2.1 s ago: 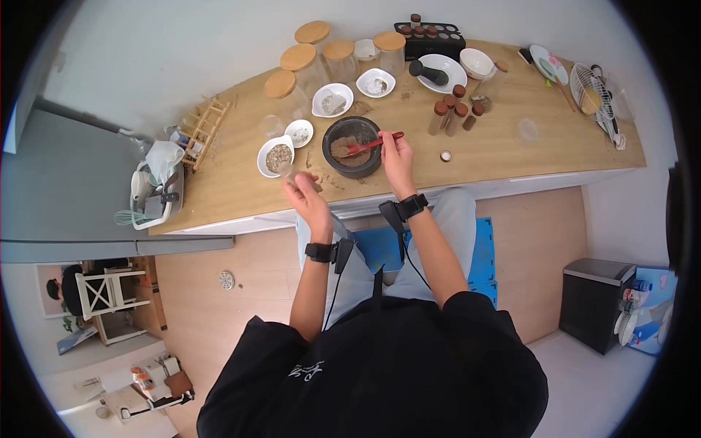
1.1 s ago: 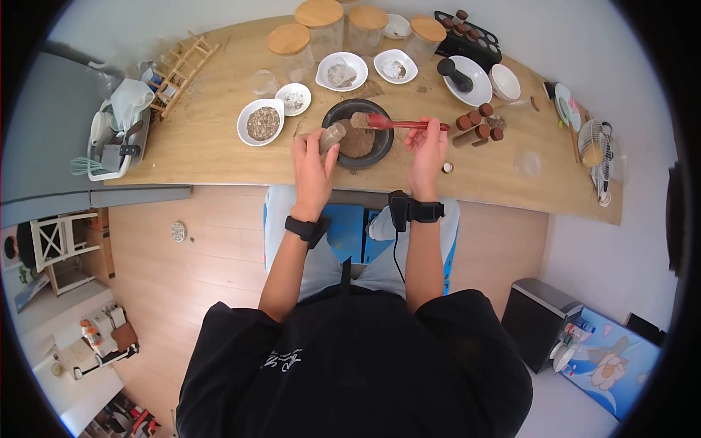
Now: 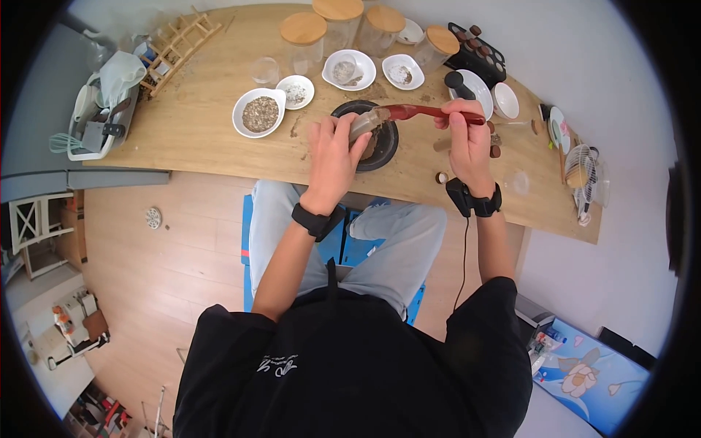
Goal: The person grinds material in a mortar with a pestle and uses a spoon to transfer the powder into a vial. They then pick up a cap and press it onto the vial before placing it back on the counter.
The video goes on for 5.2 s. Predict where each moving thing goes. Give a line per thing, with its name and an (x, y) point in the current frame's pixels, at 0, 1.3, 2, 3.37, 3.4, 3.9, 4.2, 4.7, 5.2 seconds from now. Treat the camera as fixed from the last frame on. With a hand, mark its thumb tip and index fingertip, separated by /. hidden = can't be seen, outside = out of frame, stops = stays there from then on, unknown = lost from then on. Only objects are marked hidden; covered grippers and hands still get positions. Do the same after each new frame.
small clear glass vial: (363, 124) (337, 124) (334, 125) (352, 133) (354, 134) (370, 131) stops
long red spoon: (427, 112) (381, 152) (379, 162) (425, 134) (426, 134) (440, 111) (443, 104) stops
left hand: (366, 137)/(357, 116) (347, 127)/(345, 133) (346, 133)/(338, 121) (354, 146)/(348, 122) (355, 146)/(350, 122) (373, 145)/(369, 122) (379, 143)/(367, 122) (375, 144)/(353, 127) (371, 142)/(361, 121)
right hand: (453, 113)/(443, 107) (390, 158)/(388, 149) (383, 182)/(383, 174) (463, 135)/(445, 133) (464, 133)/(446, 132) (474, 99)/(457, 102) (471, 92)/(457, 96) (462, 91)/(449, 93) (473, 91)/(456, 94)

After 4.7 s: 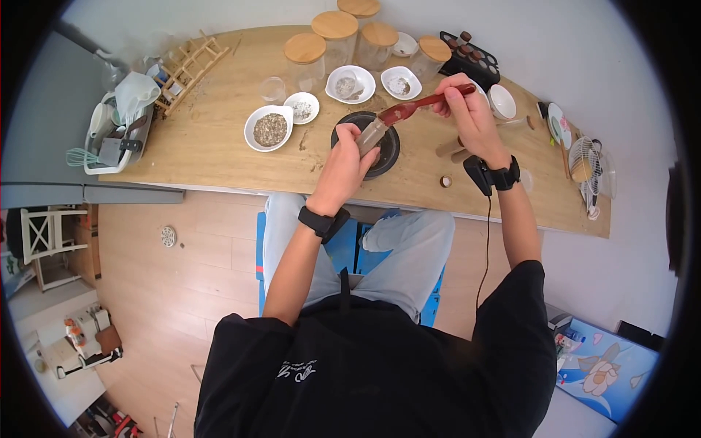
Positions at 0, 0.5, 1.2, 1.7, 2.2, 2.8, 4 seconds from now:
small clear glass vial: (371, 136) (371, 133) (338, 131) (333, 134) (337, 134) (329, 135) (363, 137)
long red spoon: (425, 102) (429, 104) (379, 157) (388, 154) (381, 177) (380, 164) (425, 112)
left hand: (376, 148)/(355, 134) (372, 147)/(362, 128) (346, 139)/(346, 136) (346, 141)/(334, 132) (348, 142)/(337, 130) (337, 139)/(327, 124) (366, 148)/(358, 130)
right hand: (448, 90)/(437, 93) (460, 89)/(445, 94) (390, 168)/(387, 158) (393, 160)/(390, 153) (385, 199)/(382, 189) (404, 167)/(389, 162) (454, 96)/(436, 103)

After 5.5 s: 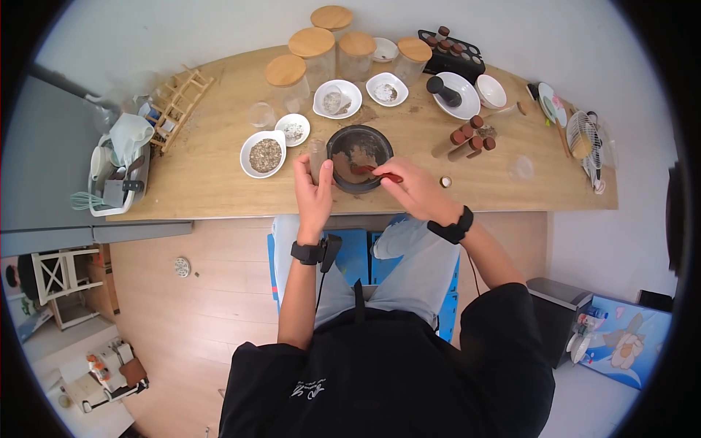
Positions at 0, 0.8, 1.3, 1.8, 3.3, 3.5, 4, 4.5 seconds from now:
small clear glass vial: (318, 159) (326, 154) (328, 152) (313, 158) (354, 158) (354, 153) (353, 151) (348, 160)
long red spoon: (376, 173) (382, 168) (380, 185) (375, 177) (408, 112) (404, 104) (403, 109) (411, 122)
left hand: (327, 161)/(319, 155) (333, 157)/(324, 145) (334, 156)/(336, 150) (323, 158)/(317, 153) (364, 168)/(347, 150) (366, 162)/(347, 149) (359, 157)/(353, 153) (360, 164)/(346, 156)
right hand: (386, 183)/(380, 174) (393, 173)/(385, 165) (387, 208)/(383, 197) (397, 175)/(384, 174) (439, 89)/(426, 98) (427, 83)/(417, 92) (427, 95)/(418, 101) (444, 98)/(431, 107)

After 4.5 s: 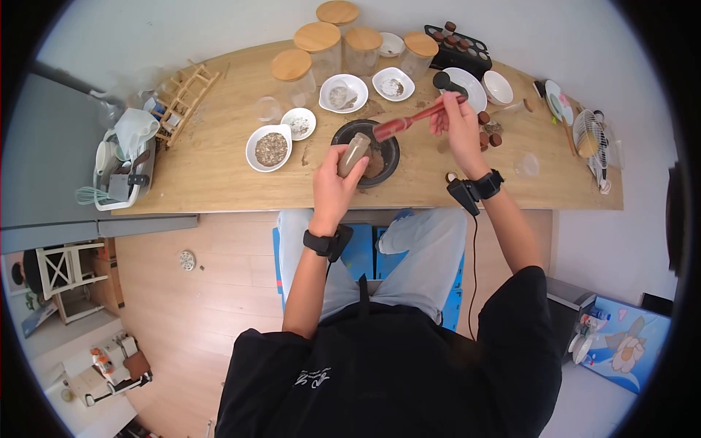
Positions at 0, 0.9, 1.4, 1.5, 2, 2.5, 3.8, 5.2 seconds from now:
small clear glass vial: (354, 154) (339, 151) (336, 150) (334, 150) (325, 148) (329, 159) (352, 148) (338, 149)
long red spoon: (417, 117) (394, 153) (387, 184) (385, 186) (381, 172) (383, 159) (401, 109) (391, 157)
left hand: (365, 158)/(352, 151) (348, 154)/(339, 145) (346, 152)/(343, 149) (344, 151)/(343, 148) (334, 151)/(339, 152) (345, 159)/(335, 153) (364, 153)/(350, 144) (346, 153)/(343, 148)
right hand: (450, 94)/(438, 102) (401, 158)/(396, 153) (392, 206)/(391, 197) (385, 207)/(385, 197) (408, 173)/(393, 171) (411, 154)/(400, 155) (423, 89)/(413, 96) (401, 159)/(394, 156)

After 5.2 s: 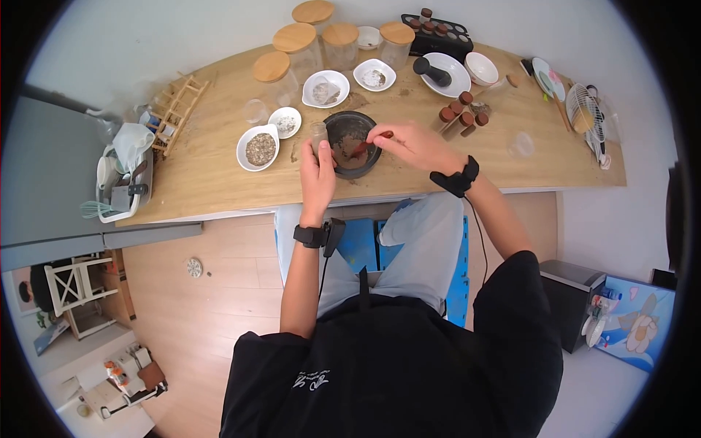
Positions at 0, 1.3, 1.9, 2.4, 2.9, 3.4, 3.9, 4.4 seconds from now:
small clear glass vial: (320, 141) (303, 145) (331, 152) (342, 147) (341, 148) (332, 141) (318, 142) (314, 142)
long red spoon: (369, 142) (366, 146) (391, 120) (380, 96) (380, 97) (361, 145) (362, 139) (360, 173)
left hand: (328, 144)/(326, 140) (316, 150)/(305, 141) (342, 155)/(324, 147) (350, 152)/(336, 143) (352, 150)/(333, 143) (342, 147)/(341, 145) (326, 144)/(323, 142) (320, 142)/(326, 147)
right hand: (378, 143)/(373, 142) (396, 136)/(383, 139) (429, 104)/(412, 113) (407, 65)/(395, 78) (402, 79)/(392, 86) (372, 147)/(368, 142) (373, 141)/(368, 136) (366, 195)/(363, 183)

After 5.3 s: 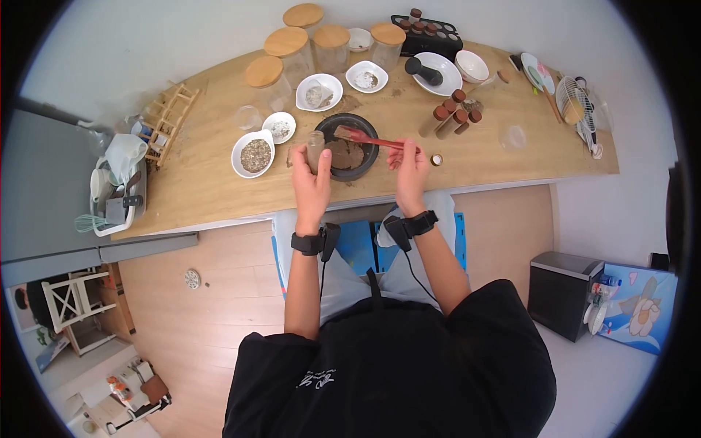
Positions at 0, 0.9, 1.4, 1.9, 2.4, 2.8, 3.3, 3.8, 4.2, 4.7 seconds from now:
small clear glass vial: (315, 151) (336, 146) (338, 144) (320, 146) (303, 154) (317, 150) (297, 151) (293, 151) (314, 154) (332, 148)
long red spoon: (377, 141) (395, 106) (382, 105) (391, 113) (357, 139) (361, 136) (359, 171) (360, 159) (382, 139) (388, 118)
left hand: (323, 151)/(316, 145) (345, 148)/(336, 139) (347, 147)/(338, 135) (331, 151)/(331, 142) (307, 154)/(311, 144) (318, 151)/(325, 142) (296, 149)/(307, 145) (291, 150)/(300, 143) (322, 151)/(307, 142) (345, 151)/(330, 144)
right hand: (409, 140)/(395, 142) (429, 84)/(413, 93) (404, 96)/(396, 99) (410, 108)/(404, 110) (373, 143)/(368, 139) (377, 144)/(375, 136) (370, 187)/(372, 181) (389, 156)/(376, 158) (421, 132)/(403, 139) (427, 92)/(410, 106)

